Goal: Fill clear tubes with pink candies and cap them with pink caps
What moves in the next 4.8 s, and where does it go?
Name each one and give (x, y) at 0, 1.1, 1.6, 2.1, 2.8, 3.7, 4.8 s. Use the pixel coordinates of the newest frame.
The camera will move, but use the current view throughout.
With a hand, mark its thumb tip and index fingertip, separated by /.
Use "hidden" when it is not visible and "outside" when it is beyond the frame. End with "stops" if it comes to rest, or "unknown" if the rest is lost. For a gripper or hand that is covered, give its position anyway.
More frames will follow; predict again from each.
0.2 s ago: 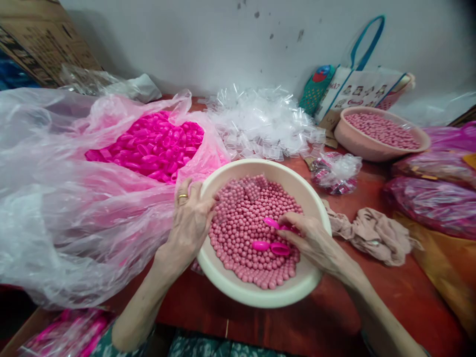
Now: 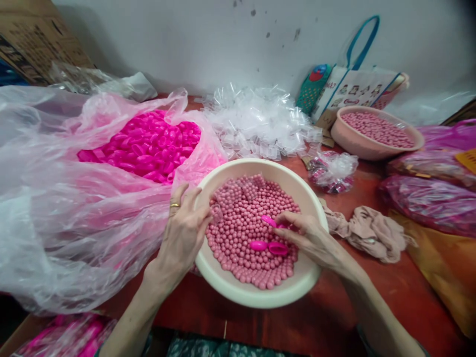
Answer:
clear tube of pink candies: (216, 211) (238, 225) (247, 234) (242, 240) (241, 250) (237, 238) (236, 240)
pink hinged cap: (272, 222) (267, 230) (271, 218) (259, 231) (251, 230) (246, 227) (247, 226)
left hand: (213, 212)/(213, 217) (247, 230)/(241, 210) (253, 238)/(257, 227) (249, 237)/(252, 233) (249, 236)/(251, 240) (243, 229)/(246, 213) (244, 229)/(246, 206)
right hand: (277, 229)/(279, 234) (257, 236)/(262, 229) (266, 217)/(272, 215) (261, 238)/(256, 227) (268, 242)/(254, 231) (241, 254)/(250, 224) (264, 220)/(261, 211)

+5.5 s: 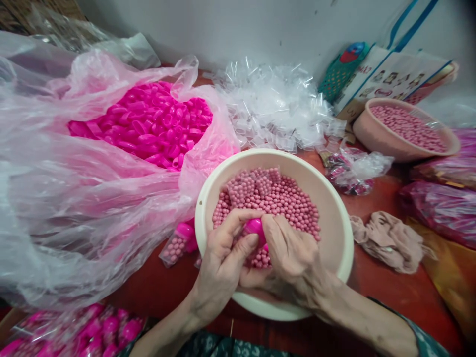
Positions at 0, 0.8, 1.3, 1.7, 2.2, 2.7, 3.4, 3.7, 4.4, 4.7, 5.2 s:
clear tube of pink candies: (244, 243) (171, 254) (171, 256) (170, 275) stops
pink hinged cap: (254, 229) (184, 246) (186, 249) hidden hidden hidden (185, 273) stops
clear tube of pink candies: hidden (238, 194) (241, 199) (253, 220) (244, 220) (252, 234) (252, 241) (247, 239) (245, 241) (250, 241) (246, 238)
pink hinged cap: (285, 252) (285, 252) (285, 252) (285, 252) (274, 245) (302, 221) (266, 231) (260, 228) (255, 230) (274, 232) (257, 227)
left hand: (259, 234)/(264, 215) (182, 259)/(178, 244) (178, 249)/(177, 232) (249, 240)/(248, 205) (244, 220)/(241, 211) (259, 240)/(256, 228) (267, 246)/(271, 233) (262, 240)/(266, 231) (259, 239)/(262, 219) (261, 239)/(260, 209) (255, 238)/(257, 212)
right hand: (267, 240)/(259, 243) (273, 235)/(268, 211) (254, 203)/(244, 204) (267, 227)/(263, 229) (283, 254)/(286, 258) (301, 224)/(299, 217) (285, 243)/(274, 243) (277, 246)/(270, 235) (245, 262)/(257, 229) (297, 231)/(299, 219) (257, 253)/(258, 225)

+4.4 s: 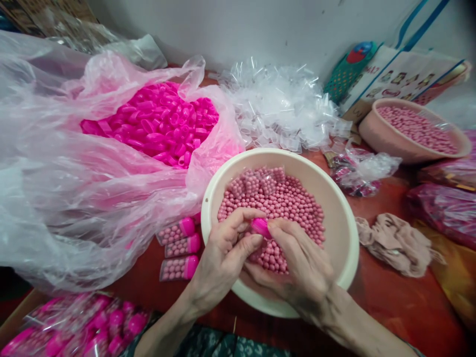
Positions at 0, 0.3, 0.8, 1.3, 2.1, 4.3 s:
clear tube of pink candies: (250, 238) (255, 238) (251, 235) (246, 236) (177, 343) hidden
pink hinged cap: (260, 227) (279, 230) (262, 224) (256, 224) (188, 318) hidden
left hand: (264, 236)/(267, 217) (266, 236)/(265, 207) (259, 235)/(262, 210) (259, 235)/(261, 215) (162, 262)/(170, 237) unknown
right hand: (250, 258)/(263, 225) (301, 229)/(304, 217) (261, 251)/(262, 222) (259, 252)/(258, 219) (187, 333)/(193, 292) (172, 240)/(191, 215)

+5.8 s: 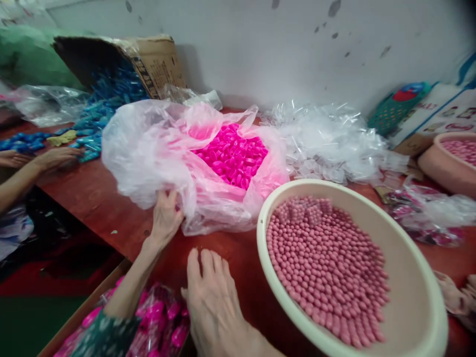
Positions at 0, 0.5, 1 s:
large plastic bag of pink caps: (205, 166) (204, 156) (204, 146)
right hand: (193, 293)/(190, 258) (240, 306)/(230, 277) (294, 188)/(286, 194)

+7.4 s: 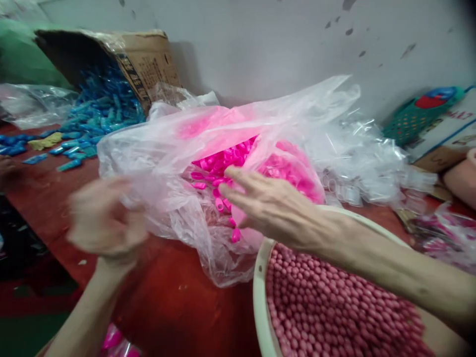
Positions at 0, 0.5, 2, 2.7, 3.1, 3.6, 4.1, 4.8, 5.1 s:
large plastic bag of pink caps: (217, 174) (227, 160) (232, 168) stops
handful of pink caps: hidden hidden (260, 198) (239, 203) (229, 191) (346, 278) outside stops
left hand: (152, 198)/(146, 179) (215, 214)/(219, 199) (249, 223)/(252, 192) (238, 212)/(242, 197) (228, 200)/(231, 179) (331, 290)/(356, 257) (260, 241)/(261, 226) (240, 211)/(243, 200) (295, 240)/(292, 225)
right hand: (248, 198)/(238, 203) (289, 161)/(289, 164) (278, 190)/(270, 190) (236, 204)/(238, 195) (233, 201)/(235, 193) (361, 313)/(336, 265) outside/(404, 325) (360, 250)/(347, 236) (364, 241)/(365, 245)

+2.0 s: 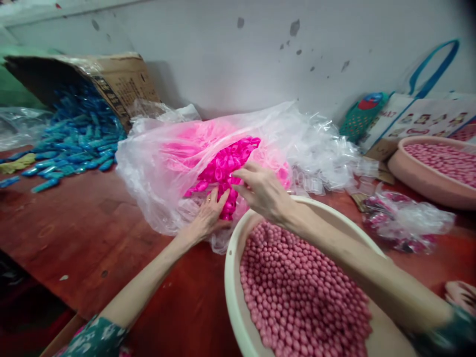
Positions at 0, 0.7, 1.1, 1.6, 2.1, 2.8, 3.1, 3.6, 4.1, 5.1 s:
handful of pink caps: (227, 194) (215, 202) (202, 192) (274, 240) (331, 314) stops
clear tube of pink candies: hidden hidden hidden hidden (304, 228) (304, 228) (307, 223) (283, 252) (276, 262) (286, 281)
pink hinged cap: hidden hidden hidden hidden hidden hidden hidden hidden (338, 263) (300, 274)
left hand: (229, 221)/(229, 192) (217, 212)/(220, 198) (203, 200)/(205, 182) (273, 255)/(285, 226) (225, 229)/(227, 217) (215, 209)/(218, 200) (253, 224)/(253, 213) (306, 270)/(301, 258) (291, 271)/(290, 268) (302, 298)/(301, 301)
right hand: (240, 186)/(236, 188) (215, 204)/(216, 197) (209, 201)/(210, 194) (288, 265)/(274, 234) (359, 303)/(342, 280) (312, 228)/(304, 219) (311, 220)/(314, 224) (319, 252)/(317, 247) (336, 257)/(341, 268) (336, 302)/(307, 286)

